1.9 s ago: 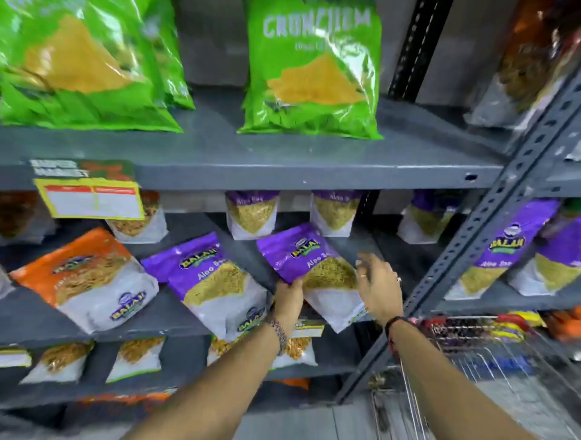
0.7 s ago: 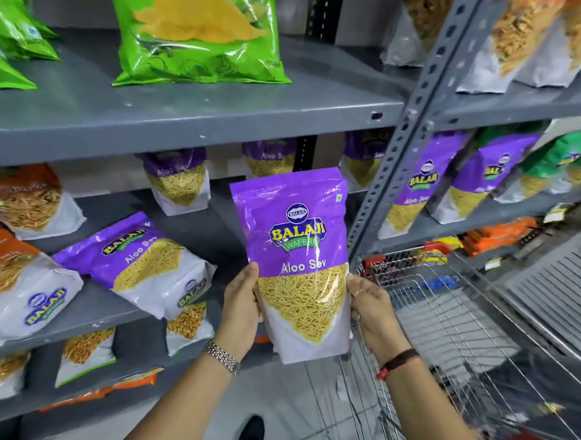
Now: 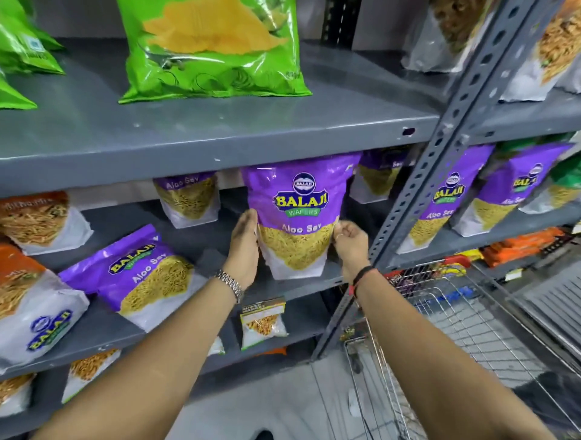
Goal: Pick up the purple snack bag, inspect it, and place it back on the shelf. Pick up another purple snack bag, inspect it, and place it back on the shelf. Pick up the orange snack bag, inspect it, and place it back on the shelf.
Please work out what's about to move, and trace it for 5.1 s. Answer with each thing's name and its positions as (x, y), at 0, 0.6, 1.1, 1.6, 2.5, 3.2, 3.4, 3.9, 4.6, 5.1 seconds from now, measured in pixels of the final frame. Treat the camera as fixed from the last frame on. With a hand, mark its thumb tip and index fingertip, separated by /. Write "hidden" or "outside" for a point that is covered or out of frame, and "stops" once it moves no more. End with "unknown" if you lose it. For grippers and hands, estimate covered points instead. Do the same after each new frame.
purple Aloo Sev snack bag: (298, 220) (289, 211) stops
purple Aloo Sev snack bag: (145, 281) (145, 281) (154, 285) (163, 287) (206, 327) (177, 257) (173, 238) (164, 249) stops
orange Tikha Mitha Mix bag: (32, 304) (32, 304) (32, 304) (32, 304) (32, 304) (32, 304) (32, 304) (32, 304) (26, 303) (12, 325)
left hand: (257, 214)/(264, 213) (214, 231)/(216, 220) (109, 301)/(114, 306) (125, 304)/(139, 310) (161, 333)/(169, 335) (139, 280)/(149, 248) (142, 249)/(147, 230) (92, 257)/(106, 249) outside outside
right hand: (333, 229)/(329, 232) (323, 260)/(313, 256) (210, 265)/(207, 275) (211, 277)/(207, 284) (264, 358)/(256, 366) (228, 274)/(219, 259) (229, 254)/(212, 236) (233, 264)/(219, 256) (36, 265)/(44, 280) (25, 307)/(24, 312)

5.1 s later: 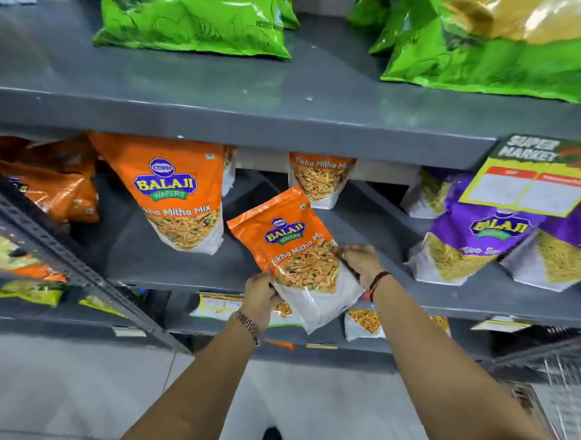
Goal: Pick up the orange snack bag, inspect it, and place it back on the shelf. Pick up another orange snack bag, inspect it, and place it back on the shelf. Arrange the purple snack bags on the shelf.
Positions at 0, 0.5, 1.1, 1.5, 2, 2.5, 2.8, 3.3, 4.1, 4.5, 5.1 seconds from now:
purple Aloo Sev snack bag: (472, 243) (472, 243) (472, 243) (472, 243) (472, 243) (472, 243) (472, 243) (472, 243) (472, 243) (472, 243) (475, 231)
orange Tikha Mitha Mix bag: (298, 259) (322, 277) (320, 227) (311, 213) (322, 211) (331, 209) stops
left hand: (273, 270)/(286, 271) (272, 274)/(277, 282) (276, 225)/(281, 231) (267, 216)/(274, 219) (277, 219)/(293, 225) (232, 248)/(239, 248) (137, 233)/(143, 239) (123, 210)/(157, 213) (134, 247)/(159, 248) (259, 262)/(272, 264) (438, 240)/(437, 242)
right hand: (330, 250)/(332, 254) (370, 301)/(373, 305) (361, 253)/(361, 248) (342, 232)/(340, 229) (355, 233)/(341, 231) (329, 273)/(320, 268) (265, 253)/(258, 248) (221, 215)/(214, 219) (250, 242)/(243, 246) (418, 299)/(409, 291) (489, 261)/(477, 248)

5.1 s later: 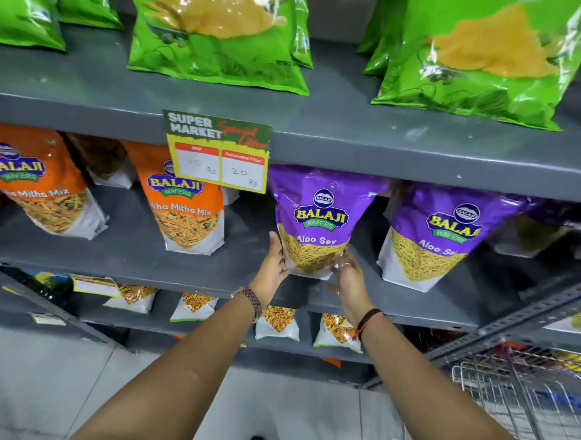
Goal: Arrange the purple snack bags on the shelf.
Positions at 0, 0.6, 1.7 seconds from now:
purple Aloo Sev snack bag: (317, 225) (328, 223) (331, 223)
left hand: (274, 231)/(293, 236) (280, 230)/(297, 234) (425, 243)/(432, 244)
right hand: (336, 255)/(336, 244) (349, 256)/(349, 243) (465, 263)/(460, 268)

